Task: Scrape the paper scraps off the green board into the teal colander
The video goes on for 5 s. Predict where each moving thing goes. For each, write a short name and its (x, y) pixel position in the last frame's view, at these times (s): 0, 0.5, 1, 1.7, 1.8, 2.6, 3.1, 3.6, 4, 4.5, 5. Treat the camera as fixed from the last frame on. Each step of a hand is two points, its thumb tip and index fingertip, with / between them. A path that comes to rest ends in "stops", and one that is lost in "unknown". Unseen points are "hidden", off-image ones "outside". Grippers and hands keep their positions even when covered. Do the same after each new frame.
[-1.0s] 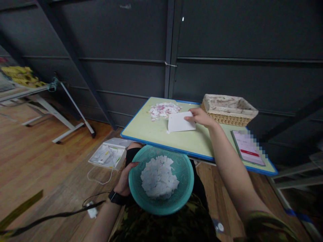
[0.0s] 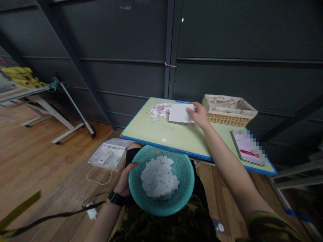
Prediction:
white plastic scraper: (181, 113) (183, 117) (183, 117) (182, 118) (180, 121) (177, 124) (176, 127) (172, 132) (171, 131) (177, 112) (175, 118)
right hand: (187, 109)/(187, 105) (189, 111)/(187, 108) (189, 111)/(188, 107) (186, 112)/(185, 109) (184, 115)/(182, 112) (179, 118)/(179, 115) (179, 123)/(181, 119) (177, 131)/(181, 125) (176, 129)/(180, 124) (182, 111)/(190, 110) (179, 117)/(186, 115)

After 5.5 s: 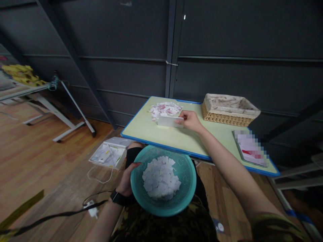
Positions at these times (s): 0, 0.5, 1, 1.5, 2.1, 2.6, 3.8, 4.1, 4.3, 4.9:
white plastic scraper: (171, 122) (172, 117) (159, 133) (187, 117) (182, 113) (184, 111) (185, 117) (184, 116) (183, 117) (173, 124)
teal colander: (164, 180) (163, 180) (164, 181) (160, 181) (160, 181) (160, 181) (161, 177) (161, 176) (159, 174) (158, 170)
left hand: (142, 164)/(142, 165) (143, 164)/(142, 165) (142, 164)/(145, 165) (141, 167)/(142, 170) (141, 171)/(145, 170) (142, 172)/(144, 172) unknown
right hand: (175, 121)/(181, 121) (177, 116)/(183, 116) (171, 142)/(166, 140) (195, 119)/(194, 117) (189, 110)/(187, 107) (190, 109)/(188, 105) (190, 112)/(189, 112) (189, 112)/(189, 111) (187, 114)/(187, 112) (177, 121)/(179, 119)

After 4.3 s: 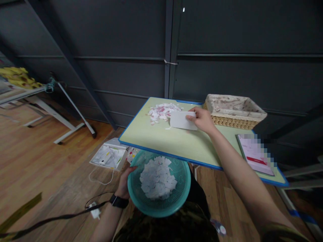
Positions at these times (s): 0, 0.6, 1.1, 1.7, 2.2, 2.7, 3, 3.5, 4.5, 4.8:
white plastic scraper: (183, 120) (173, 128) (171, 133) (181, 112) (173, 116) (175, 117) (179, 117) (182, 120) (178, 123) (178, 124)
left hand: (139, 168)/(141, 170) (137, 166)/(140, 163) (137, 165)/(140, 166) (141, 167)/(142, 168) stops
right hand: (187, 117)/(187, 115) (177, 125)/(179, 123) (176, 127)/(177, 123) (188, 112)/(188, 110) (180, 116)/(178, 112) (182, 117)/(179, 113) (185, 116)/(183, 111) (188, 117)/(185, 112) (182, 120)/(181, 117) (181, 121)/(182, 118)

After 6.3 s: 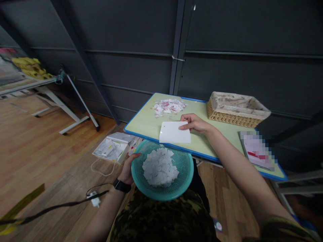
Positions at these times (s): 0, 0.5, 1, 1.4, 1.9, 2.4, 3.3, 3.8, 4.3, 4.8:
white plastic scraper: (175, 132) (174, 111) (169, 111) (168, 110) (173, 110) (174, 113) (173, 113) (171, 117) (172, 120) (167, 131)
right hand: (180, 130)/(183, 126) (179, 108)/(179, 105) (174, 108)/(172, 104) (172, 108)/(171, 104) (178, 106)/(177, 103) (178, 107)/(177, 104) (177, 108)/(176, 105) (174, 112)/(174, 109) (176, 117)/(178, 113) (172, 126)/(174, 122)

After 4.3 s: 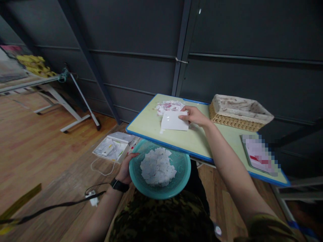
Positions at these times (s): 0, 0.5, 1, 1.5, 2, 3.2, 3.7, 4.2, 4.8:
white plastic scraper: (175, 121) (169, 132) (175, 111) (185, 113) (188, 115) (171, 115) (167, 112) stops
right hand: (179, 118)/(181, 114) (174, 128)/(176, 124) (182, 108)/(183, 106) (190, 112)/(193, 110) (191, 116)/(197, 113) (177, 115)/(178, 114) (173, 112)/(173, 112) stops

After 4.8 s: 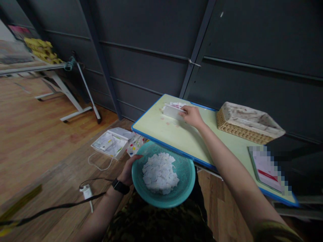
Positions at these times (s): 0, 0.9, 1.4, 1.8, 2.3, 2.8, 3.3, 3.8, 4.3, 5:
white plastic scraper: (174, 112) (174, 122) (151, 126) (180, 124) (215, 122) (205, 124) (188, 111) (189, 116) (190, 120) (193, 120)
teal colander: (164, 174) (163, 175) (162, 180) (163, 180) (164, 180) (166, 182) (169, 183) (170, 182) (172, 184) (176, 188)
right hand: (181, 114)/(179, 115) (182, 123)/(180, 124) (151, 136)/(149, 132) (181, 133)/(178, 129) (221, 124)/(217, 122) (214, 127)/(209, 122) (195, 110)/(193, 106) (195, 114)/(193, 109) (198, 115)/(195, 111) (199, 115)/(196, 112)

